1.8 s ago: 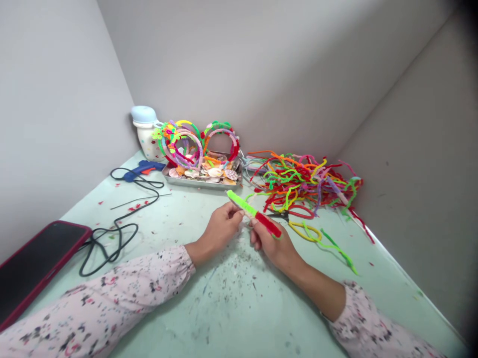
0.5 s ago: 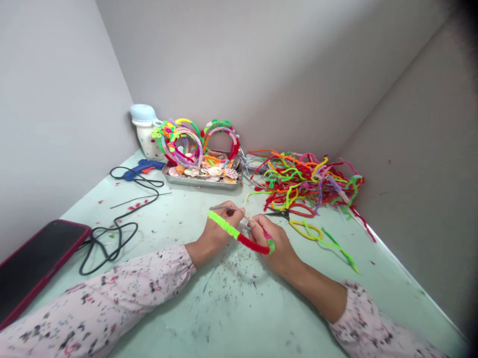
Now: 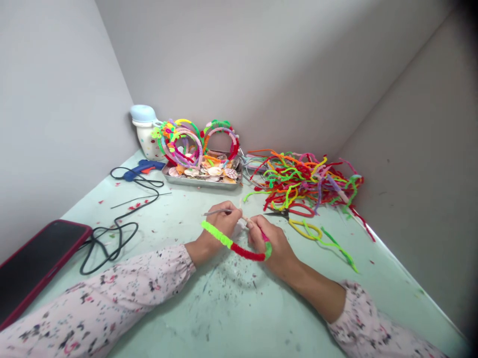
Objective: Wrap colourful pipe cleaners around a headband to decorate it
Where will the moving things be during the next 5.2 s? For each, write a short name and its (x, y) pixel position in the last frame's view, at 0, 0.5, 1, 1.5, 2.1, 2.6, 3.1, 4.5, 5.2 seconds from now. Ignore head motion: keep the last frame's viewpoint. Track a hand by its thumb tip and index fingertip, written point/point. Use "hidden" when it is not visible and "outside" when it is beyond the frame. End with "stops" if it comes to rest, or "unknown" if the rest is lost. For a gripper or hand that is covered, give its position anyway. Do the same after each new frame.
headband wrapped in green, red and pink pipe cleaners: (232, 246) (281, 196) (276, 208) (260, 219) (266, 217) (270, 215) (271, 212) (263, 213) (267, 210)
left hand: (239, 211)/(237, 221) (247, 213)/(248, 202) (245, 211)/(250, 209) (241, 209)/(247, 210) (242, 210)/(244, 211) (243, 208)/(240, 214) (242, 210)/(238, 220) (243, 216)/(243, 226) (246, 212)/(241, 223)

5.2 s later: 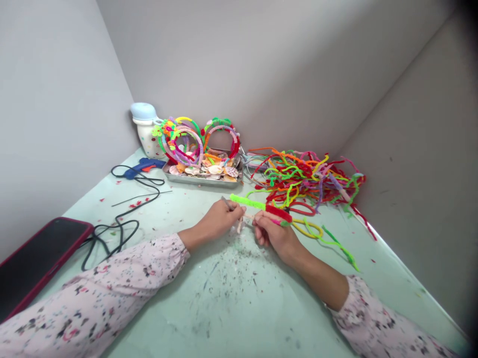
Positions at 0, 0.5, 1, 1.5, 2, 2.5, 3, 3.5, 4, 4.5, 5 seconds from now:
headband wrapped in green, red and pink pipe cleaners: (266, 207) (264, 205) (283, 193) (289, 192) (292, 189) (285, 192) (275, 196) (264, 205) (247, 220) (239, 230) (235, 233)
pale pink pipe cleaner: (243, 222) (246, 218) (249, 213) stops
left hand: (245, 208)/(240, 220) (247, 209)/(244, 220) (244, 210)/(245, 216) (248, 211)/(252, 212) (248, 211)/(250, 212) (249, 209)/(251, 211) (248, 209)/(248, 213) stops

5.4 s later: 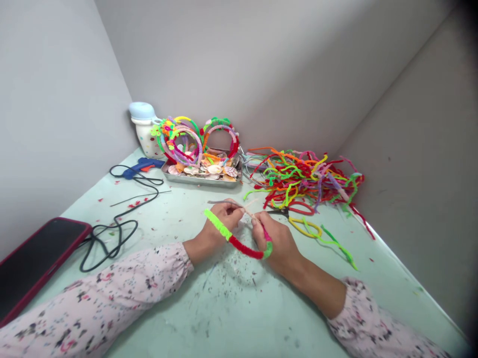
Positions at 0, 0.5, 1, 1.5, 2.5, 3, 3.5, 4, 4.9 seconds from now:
headband wrapped in green, red and pink pipe cleaners: (231, 238) (231, 240) (219, 250) (245, 233) (272, 218) (267, 211) (279, 204) (277, 203) (270, 207)
left hand: (245, 209)/(246, 215) (245, 209)/(246, 214) (241, 211)/(242, 215) (243, 211)/(244, 214) (242, 208)/(249, 209) (242, 207)/(246, 211) (241, 210)/(245, 214) (242, 212)/(243, 218) (240, 214)/(238, 222)

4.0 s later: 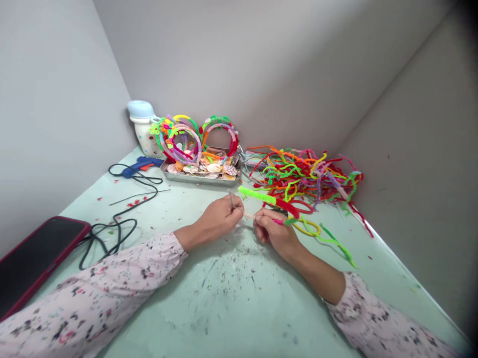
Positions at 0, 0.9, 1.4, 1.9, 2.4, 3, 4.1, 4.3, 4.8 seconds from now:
headband wrapped in green, red and pink pipe cleaners: (276, 201) (269, 204) (267, 202) (267, 206) (266, 205) (262, 206) (265, 208) stops
left hand: (240, 209)/(242, 216) (239, 211)/(237, 220) (238, 213)/(236, 222) stops

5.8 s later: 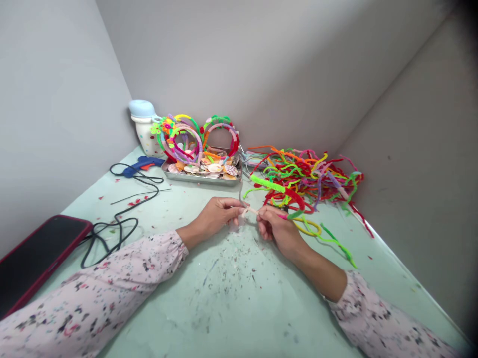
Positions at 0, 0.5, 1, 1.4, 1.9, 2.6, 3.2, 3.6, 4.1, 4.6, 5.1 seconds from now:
headband wrapped in green, red and pink pipe cleaners: (285, 190) (285, 190) (276, 193) (271, 195) (260, 202) (243, 217) (231, 236) (226, 244) (218, 250) (276, 193) (269, 202)
left hand: (246, 211)/(250, 210) (247, 211)/(250, 210) (247, 209)/(248, 210) (247, 208)/(247, 210) (245, 209)/(244, 213) (242, 211)/(243, 212) (245, 206)/(244, 209) (245, 207)/(241, 212) (239, 210)/(237, 214) (244, 209)/(243, 199) (245, 208)/(247, 205)
right hand: (262, 216)/(259, 221) (262, 216)/(259, 222) (260, 217)/(258, 224) (258, 217)/(256, 227) (257, 220)/(257, 232) (254, 221)/(254, 228) (257, 215)/(256, 223) (255, 218)/(254, 225) (253, 221)/(253, 228) (261, 213)/(257, 221) (260, 215)/(257, 224)

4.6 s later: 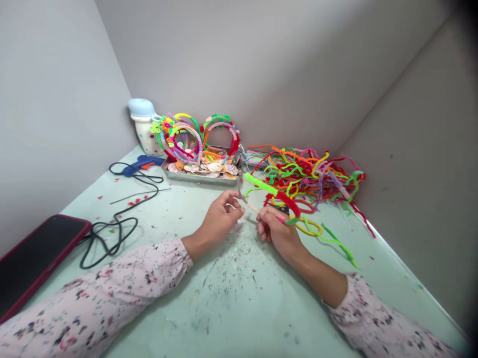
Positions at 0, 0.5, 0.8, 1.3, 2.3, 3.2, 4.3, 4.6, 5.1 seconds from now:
headband wrapped in green, red and pink pipe cleaners: (278, 194) (271, 203) (266, 204) (259, 211) (257, 212) (258, 205) (259, 208) (258, 205) (256, 203)
pale pink pipe cleaner: (250, 210) (250, 212) (250, 212) (248, 216) (248, 217) (247, 215) (246, 220) stops
left hand: (245, 210)/(244, 200) (246, 209)/(248, 206) (243, 208)/(247, 206) (241, 208)/(245, 210) (240, 207)/(244, 209) (241, 205)/(239, 214) (239, 213)/(237, 221) stops
right hand: (263, 214)/(259, 222) (261, 216)/(258, 225) (260, 215)/(258, 226) (260, 216)/(257, 227) (260, 217)/(259, 230) (259, 218)/(259, 231) (258, 221)/(258, 236) stops

